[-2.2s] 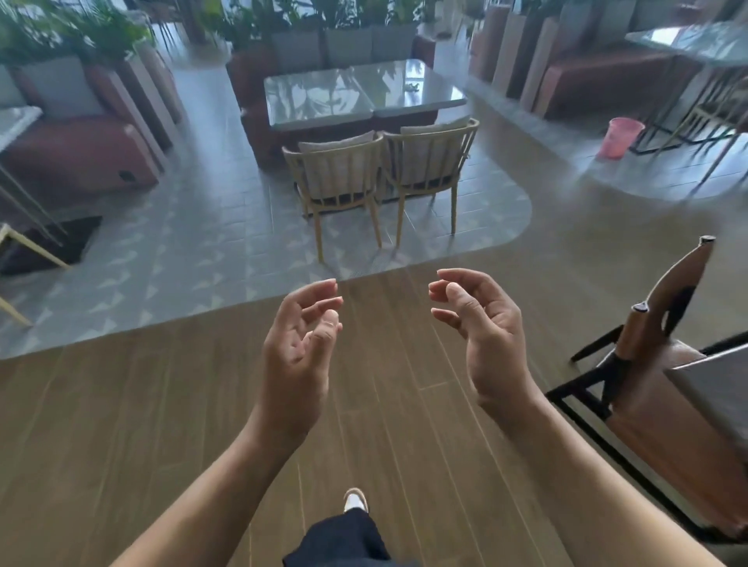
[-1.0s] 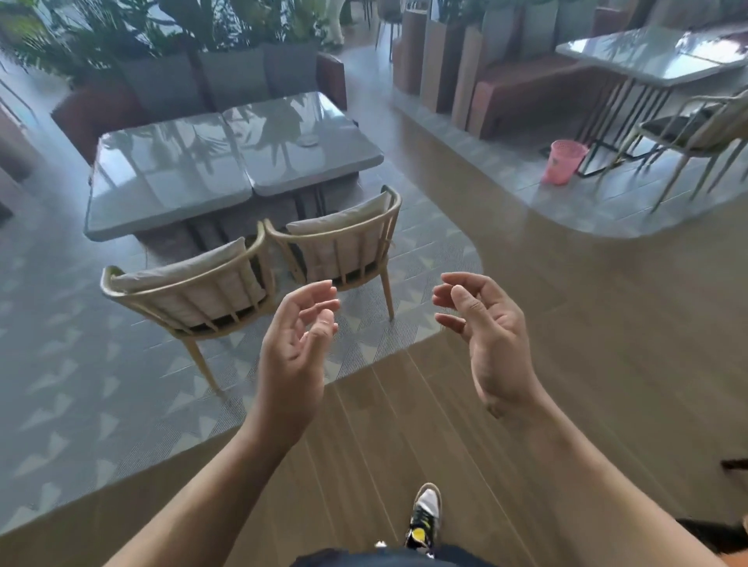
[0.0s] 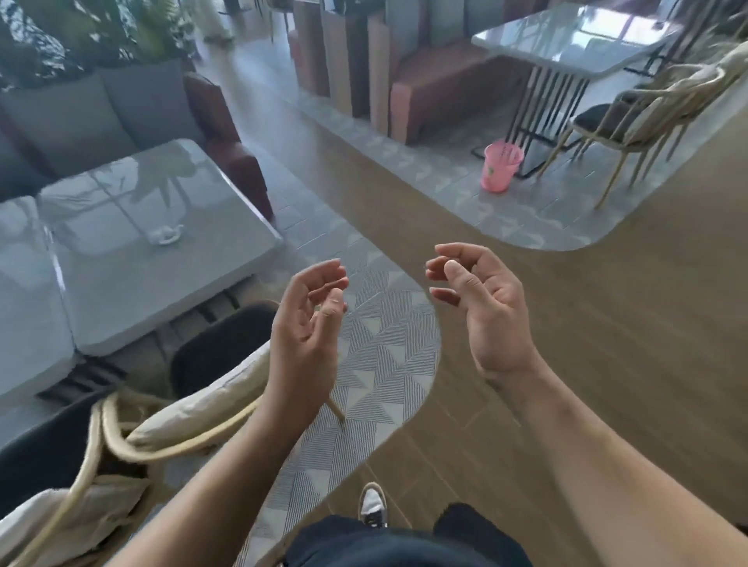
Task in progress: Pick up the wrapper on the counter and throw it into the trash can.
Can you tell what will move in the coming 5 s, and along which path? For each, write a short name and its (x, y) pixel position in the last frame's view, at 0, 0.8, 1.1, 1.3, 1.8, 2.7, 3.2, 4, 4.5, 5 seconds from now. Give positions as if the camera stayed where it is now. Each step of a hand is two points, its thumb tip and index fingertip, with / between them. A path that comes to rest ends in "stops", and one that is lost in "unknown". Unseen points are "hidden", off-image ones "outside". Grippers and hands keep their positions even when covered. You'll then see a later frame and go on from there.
left hand: (336, 290)/(341, 267) (706, 128)/(726, 114) outside outside outside outside outside outside outside outside
right hand: (449, 267)/(438, 253) outside outside outside outside outside outside outside outside outside

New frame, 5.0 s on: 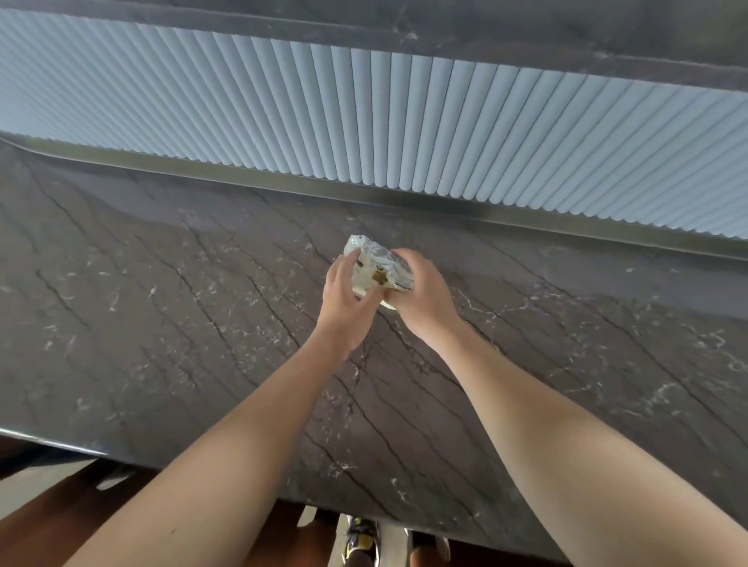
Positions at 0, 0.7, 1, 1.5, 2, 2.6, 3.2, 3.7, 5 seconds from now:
crumpled yellowish plastic wrapper: (379, 269) outside hidden hidden hidden hidden hidden hidden hidden

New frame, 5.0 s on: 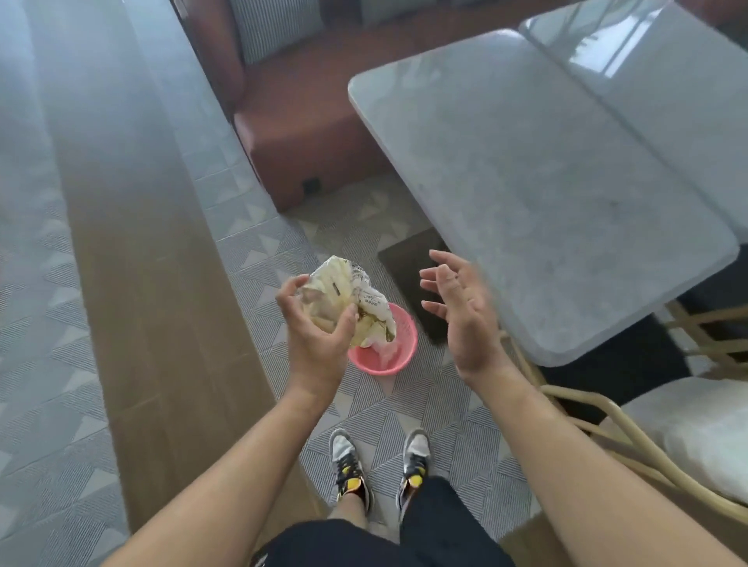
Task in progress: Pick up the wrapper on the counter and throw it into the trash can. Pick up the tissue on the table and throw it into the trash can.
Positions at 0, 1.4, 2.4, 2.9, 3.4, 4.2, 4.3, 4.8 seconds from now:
crumpled yellowish plastic wrapper: (347, 302) (383, 354) (383, 354) (383, 354) hidden hidden hidden hidden
left hand: (350, 305)/(311, 281) (380, 342)/(364, 328) (180, 298)/(170, 282) outside unknown
right hand: (441, 263)/(429, 253) (407, 303)/(400, 309) (268, 246)/(258, 244) outside unknown

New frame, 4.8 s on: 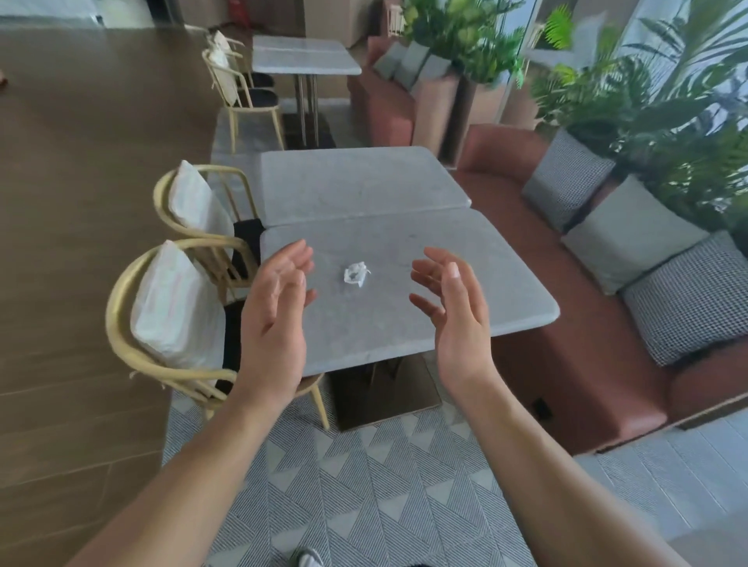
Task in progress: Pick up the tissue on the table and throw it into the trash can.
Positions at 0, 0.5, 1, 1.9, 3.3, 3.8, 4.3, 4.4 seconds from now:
crumpled white tissue: (356, 274) (356, 274) (357, 271) (325, 314) hidden hidden hidden hidden
left hand: (294, 262)/(301, 236) (312, 199)/(315, 189) (330, 199)/(322, 202) (288, 244)/(279, 248) unknown
right hand: (446, 265)/(421, 255) (395, 203)/(381, 204) (357, 255)/(356, 244) (331, 294)/(324, 295) unknown

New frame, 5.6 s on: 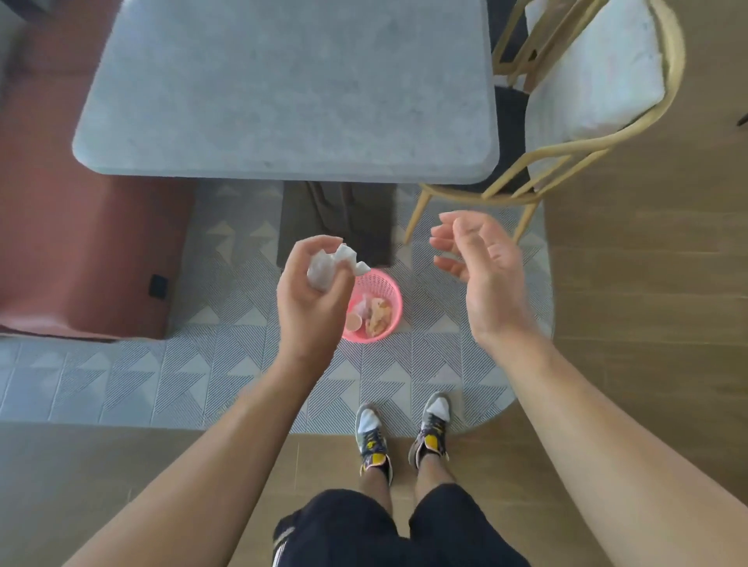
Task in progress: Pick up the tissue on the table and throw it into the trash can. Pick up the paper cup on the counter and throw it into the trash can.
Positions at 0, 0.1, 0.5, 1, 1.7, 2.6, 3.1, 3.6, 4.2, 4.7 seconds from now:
crumpled white tissue: (334, 267) (337, 273) (352, 304) (359, 310) (366, 312) (366, 312) (366, 312) (366, 312) hidden hidden
left hand: (346, 257)/(340, 249) (351, 262)/(346, 257) (363, 295)/(363, 287) (368, 309)/(362, 294) (371, 288)/(367, 274) (522, 184)/(531, 141) (716, 47)/outside unknown
right hand: (459, 220)/(441, 221) (444, 226)/(431, 227) (417, 268)/(410, 271) (409, 283)/(404, 282) (421, 274)/(415, 269) outside/(744, 214) outside unknown

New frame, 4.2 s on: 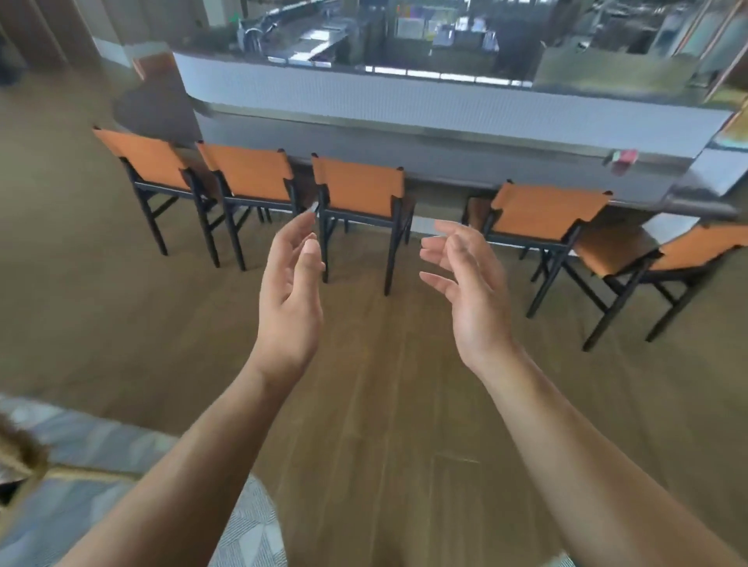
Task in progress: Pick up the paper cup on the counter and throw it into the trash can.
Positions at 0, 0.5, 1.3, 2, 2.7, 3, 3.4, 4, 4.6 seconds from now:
left hand: (309, 243)/(314, 215) (460, 160)/(462, 151) (598, 104)/(601, 100) (689, 88)/(688, 85) (668, 74)/(667, 75) (664, 84)/(667, 78) (667, 95)/(662, 91) (652, 110)/(648, 106) (645, 114)/(643, 108)
right hand: (453, 235)/(433, 224) (562, 171)/(544, 165) (676, 115)/(664, 114) outside/(747, 95) (718, 76)/(709, 82) (711, 78)/(703, 84) (705, 94)/(698, 98) (645, 132)/(644, 131) (623, 162)/(621, 155)

